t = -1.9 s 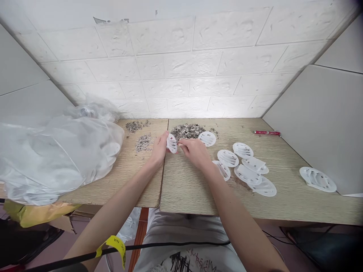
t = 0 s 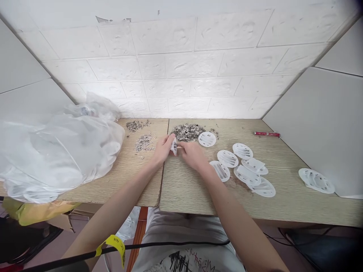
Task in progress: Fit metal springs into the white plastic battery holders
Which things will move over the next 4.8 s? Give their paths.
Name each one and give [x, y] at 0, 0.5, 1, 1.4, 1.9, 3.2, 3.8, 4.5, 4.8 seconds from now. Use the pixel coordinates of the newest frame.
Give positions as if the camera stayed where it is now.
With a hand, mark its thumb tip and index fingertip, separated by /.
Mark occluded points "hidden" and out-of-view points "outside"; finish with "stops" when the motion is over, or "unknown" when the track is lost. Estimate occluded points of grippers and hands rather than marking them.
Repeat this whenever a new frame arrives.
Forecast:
thin pale stick tool: [180, 147] [182, 143] [183, 141] [183, 141] [182, 141] [183, 151] [182, 152] [185, 151] [187, 149]
left hand: [176, 134]/[176, 143] [173, 133]/[177, 139] [173, 133]/[176, 140] [173, 133]/[176, 140] [171, 132]/[176, 138] [174, 133]/[175, 145] [174, 133]/[174, 146] [168, 129]/[172, 137] [178, 136]/[180, 137]
right hand: [182, 148]/[178, 149] [184, 138]/[181, 146] [184, 134]/[181, 148] [184, 136]/[182, 146] [183, 141]/[182, 145] [182, 146]/[178, 149] [184, 147]/[177, 151] [190, 149]/[182, 149] [185, 140]/[182, 144]

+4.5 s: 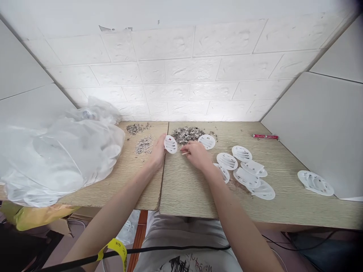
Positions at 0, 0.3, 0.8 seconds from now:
white oval plastic battery holder: [171, 144] [180, 146] [179, 148]
thin pale stick tool: [185, 153] [187, 152] [190, 149]
left hand: [167, 132]/[171, 140] [178, 139]/[180, 139] [178, 144]/[178, 143]
right hand: [189, 152]/[181, 152] [185, 143]/[181, 147] [182, 142]/[181, 144]

